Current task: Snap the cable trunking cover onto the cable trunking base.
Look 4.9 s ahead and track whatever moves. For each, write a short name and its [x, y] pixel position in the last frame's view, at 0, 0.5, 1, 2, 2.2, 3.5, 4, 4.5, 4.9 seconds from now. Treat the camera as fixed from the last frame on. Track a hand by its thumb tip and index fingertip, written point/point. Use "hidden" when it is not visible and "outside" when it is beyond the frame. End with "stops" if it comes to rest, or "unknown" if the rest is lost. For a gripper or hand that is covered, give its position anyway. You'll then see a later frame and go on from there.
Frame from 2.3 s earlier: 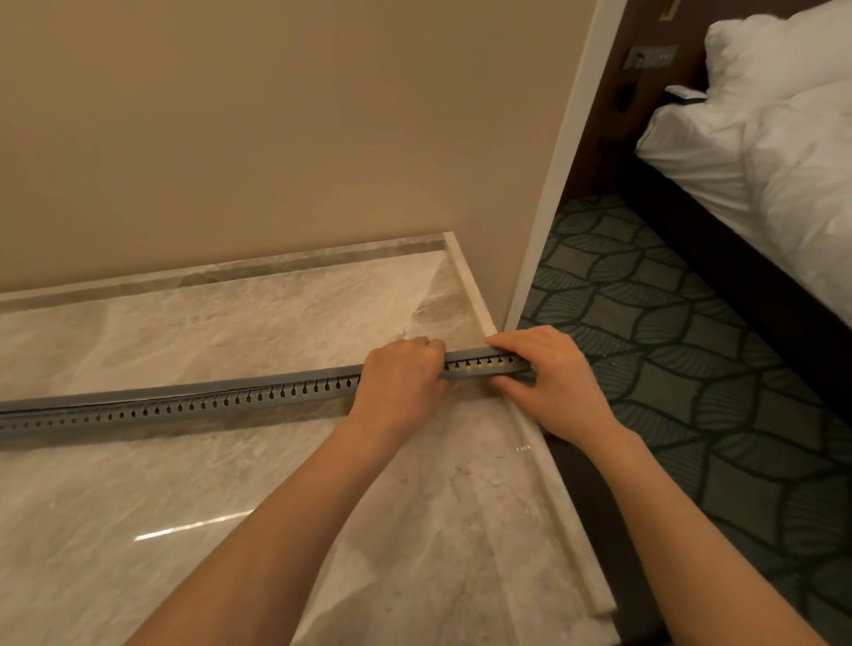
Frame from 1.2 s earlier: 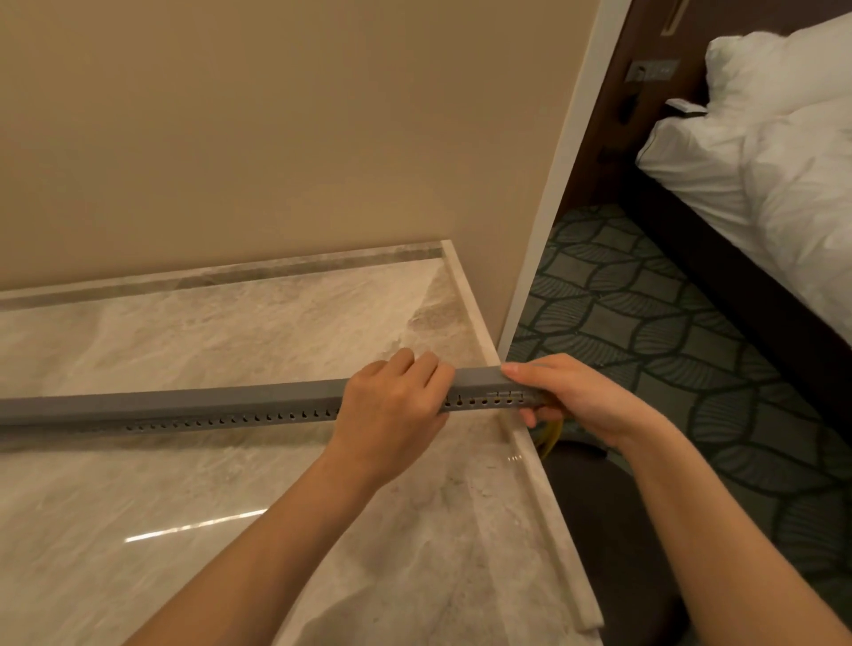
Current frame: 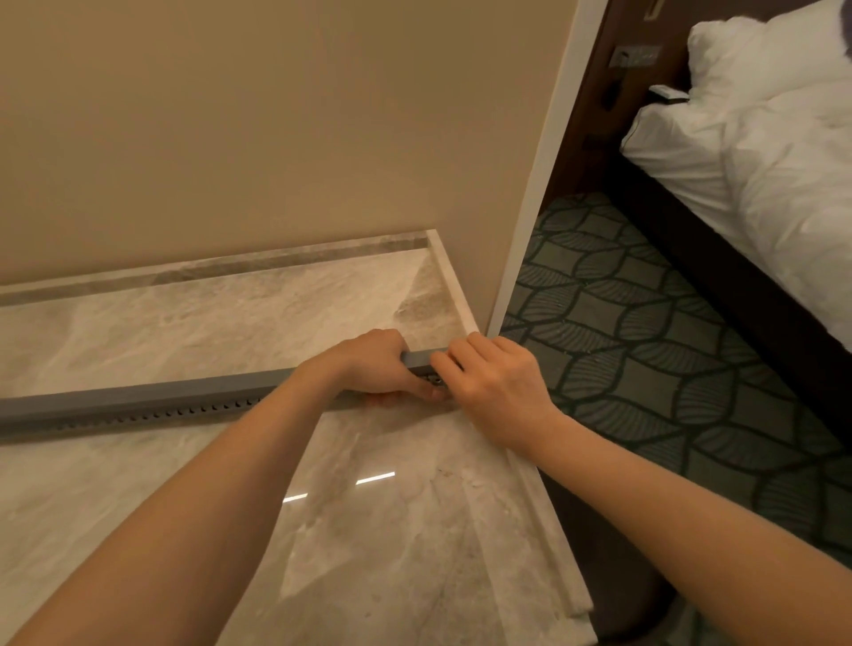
grey cable trunking cover: [240, 384] [232, 376] [251, 378] [265, 381] [266, 382] [262, 382] [262, 381] [270, 380] [273, 378]
grey slotted cable trunking base: [233, 406] [232, 398] [251, 399] [264, 400] [265, 401] [262, 401] [261, 402] [269, 399] [273, 397]
left hand: [445, 396]/[409, 392] [427, 383]/[423, 343] [426, 387]/[419, 352] [424, 376]/[423, 352] [422, 380]/[419, 346] [416, 378]/[407, 337] [461, 355]/[482, 381] [473, 349]/[484, 372] [471, 352]/[479, 364]
right hand: [449, 353]/[453, 366] [455, 367]/[453, 357] [473, 377]/[480, 323] [482, 377]/[488, 347] [483, 378]/[489, 348] [485, 357]/[484, 374] [486, 354]/[481, 377] [482, 358]/[476, 377] [485, 360]/[466, 371]

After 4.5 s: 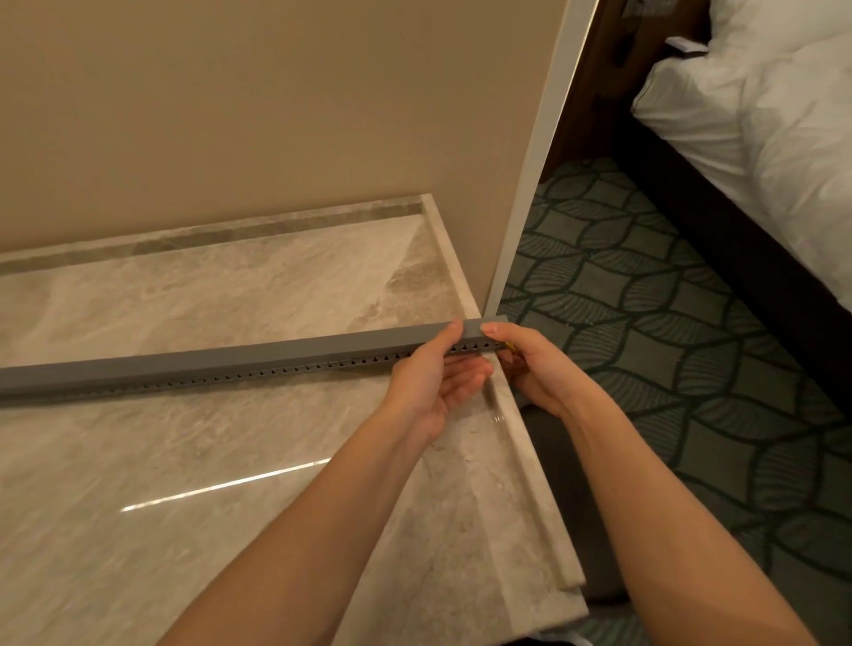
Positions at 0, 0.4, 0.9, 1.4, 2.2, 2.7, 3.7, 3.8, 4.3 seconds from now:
grey cable trunking cover: [253, 353] [257, 354] [255, 352] [254, 352] [257, 356] [248, 349] [300, 334] [301, 326] [307, 290]
grey slotted cable trunking base: [253, 373] [257, 373] [255, 372] [253, 371] [256, 375] [248, 367] [306, 353] [308, 344] [313, 306]
yellow cable bundle: [513, 349] [513, 349] [513, 349] [513, 349] [513, 349] [513, 349] [416, 286] [407, 260] [354, 152]
left hand: [467, 320]/[479, 343] [465, 323]/[474, 336] [465, 324]/[484, 357] [428, 287]/[415, 317] [453, 285]/[428, 334] [403, 355]/[409, 319] [263, 329]/[238, 320] [269, 319]/[241, 306] [265, 254]/[241, 249]
right hand: [477, 329]/[470, 349] [480, 331]/[461, 343] [483, 326]/[477, 360] [479, 306]/[475, 339] [480, 308]/[468, 330] [493, 295]/[496, 325] [327, 333]/[328, 295] [329, 317]/[334, 284] [327, 255]/[331, 225]

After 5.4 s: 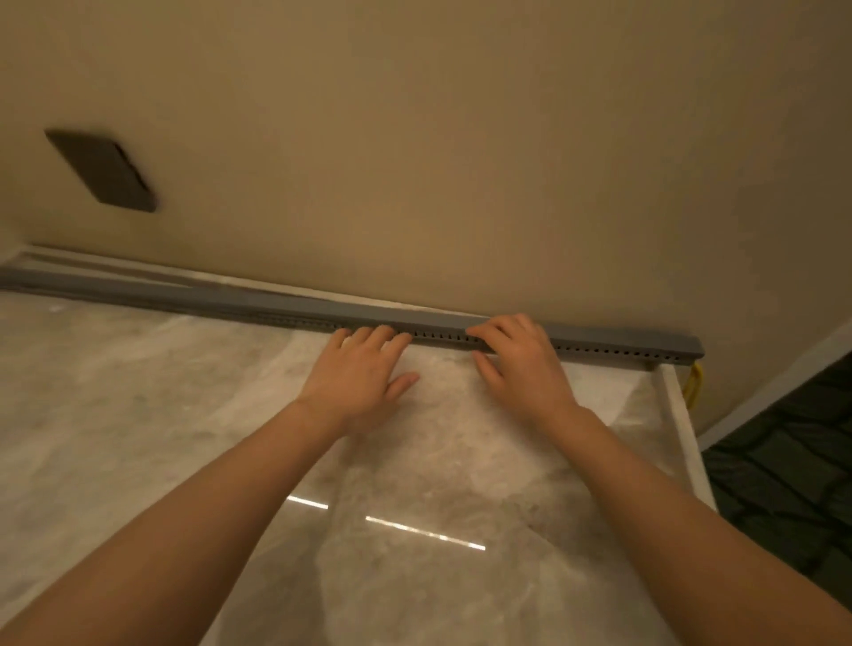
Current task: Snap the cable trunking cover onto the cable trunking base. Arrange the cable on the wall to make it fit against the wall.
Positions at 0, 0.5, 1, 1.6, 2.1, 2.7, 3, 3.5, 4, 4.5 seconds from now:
grey cable trunking cover: [373, 316] [295, 315] [295, 315] [295, 315] [295, 315] [260, 331] [257, 332] [235, 325] [203, 296] [181, 282]
grey slotted cable trunking base: [373, 329] [298, 330] [298, 330] [298, 330] [298, 330] [262, 346] [260, 348] [239, 340] [204, 312] [181, 297]
yellow cable bundle: [694, 382] [694, 382] [694, 382] [694, 382] outside outside outside outside outside outside
left hand: [418, 368]/[409, 328] [141, 371]/[161, 339] outside outside outside outside outside outside/[1, 267] [6, 254]/[10, 249] [29, 258]/[36, 249]
right hand: [480, 354]/[474, 336] [194, 359]/[204, 352] [5, 363]/[22, 354] outside outside outside outside [20, 291]/[16, 265] [21, 268]/[9, 241] [57, 268]/[38, 239]

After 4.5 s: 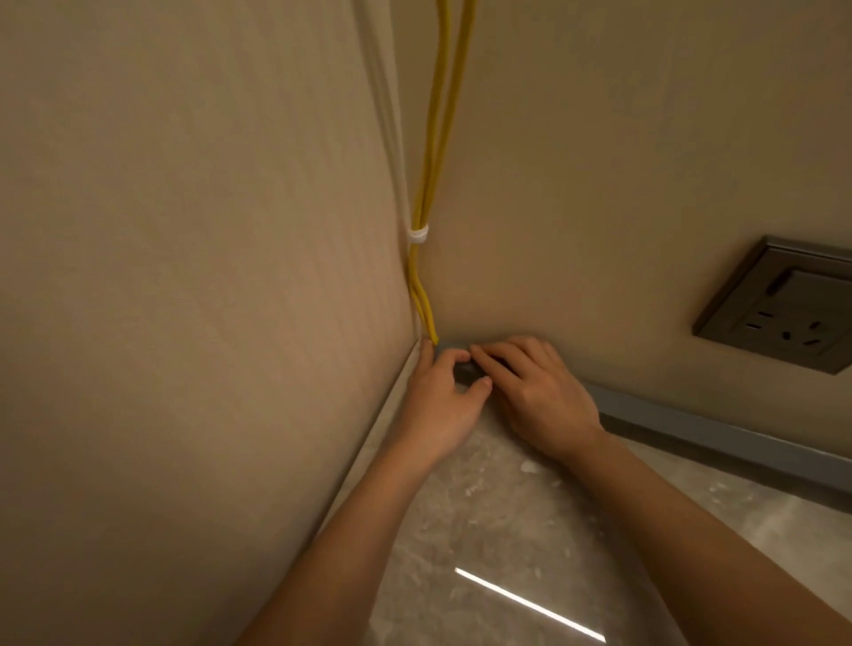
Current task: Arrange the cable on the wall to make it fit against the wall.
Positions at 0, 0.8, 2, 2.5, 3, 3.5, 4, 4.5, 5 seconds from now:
grey cable trunking cover: [646, 413] [732, 402] stops
grey slotted cable trunking base: [643, 434] [716, 427] stops
yellow cable bundle: [430, 180] [449, 103] [423, 56] outside [418, 93] [452, 180] stops
left hand: [486, 377]/[473, 356] [491, 239]/[451, 131] outside [436, 54]/outside [473, 274]/[442, 159] [505, 383]/[468, 336] [614, 377]/[580, 393] [690, 373]/[632, 408] [689, 366]/[632, 399]
right hand: [498, 385]/[480, 344] [509, 417]/[501, 370] [490, 386]/[486, 344] [487, 388]/[483, 335] [494, 394]/[487, 330] [493, 419]/[484, 353] [678, 449]/[680, 424] outside outside

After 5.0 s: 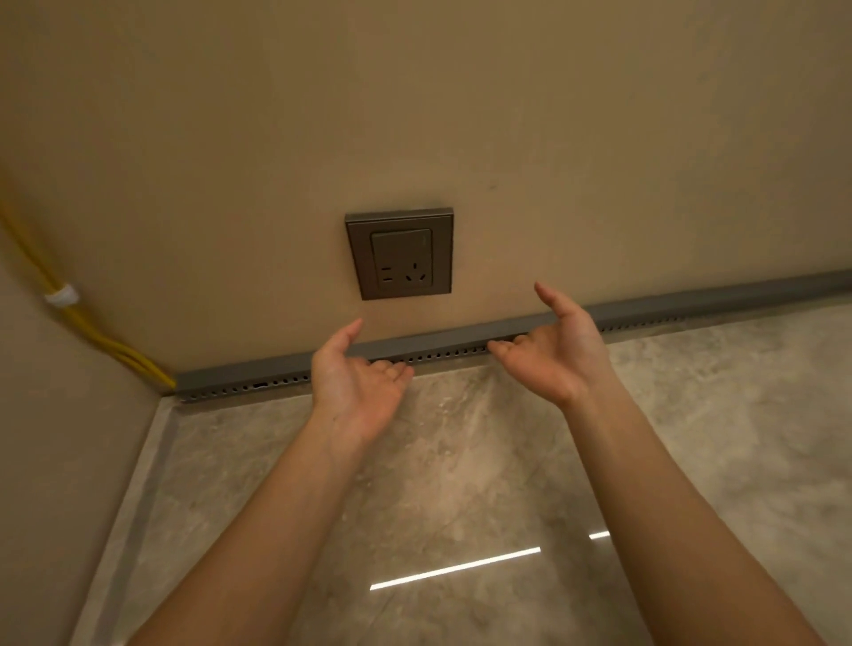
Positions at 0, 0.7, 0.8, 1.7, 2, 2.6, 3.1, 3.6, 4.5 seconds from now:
yellow cable bundle: [56, 286] [56, 286] [56, 286] [56, 286] [56, 286] [56, 286] [56, 286] [56, 286] outside
left hand: [371, 324]/[370, 364] [542, 324]/[560, 341] [558, 319]/[562, 344] [593, 303]/[573, 337] [659, 311]/[642, 342] [632, 300]/[625, 335] [460, 339]/[437, 346] outside unknown
right hand: [524, 286]/[503, 319] [600, 299]/[564, 344] [638, 296]/[597, 337] [773, 268]/[717, 310] [823, 289]/[796, 300] [818, 254]/[782, 256] [635, 330]/[615, 337] [24, 153]/[3, 122] outside

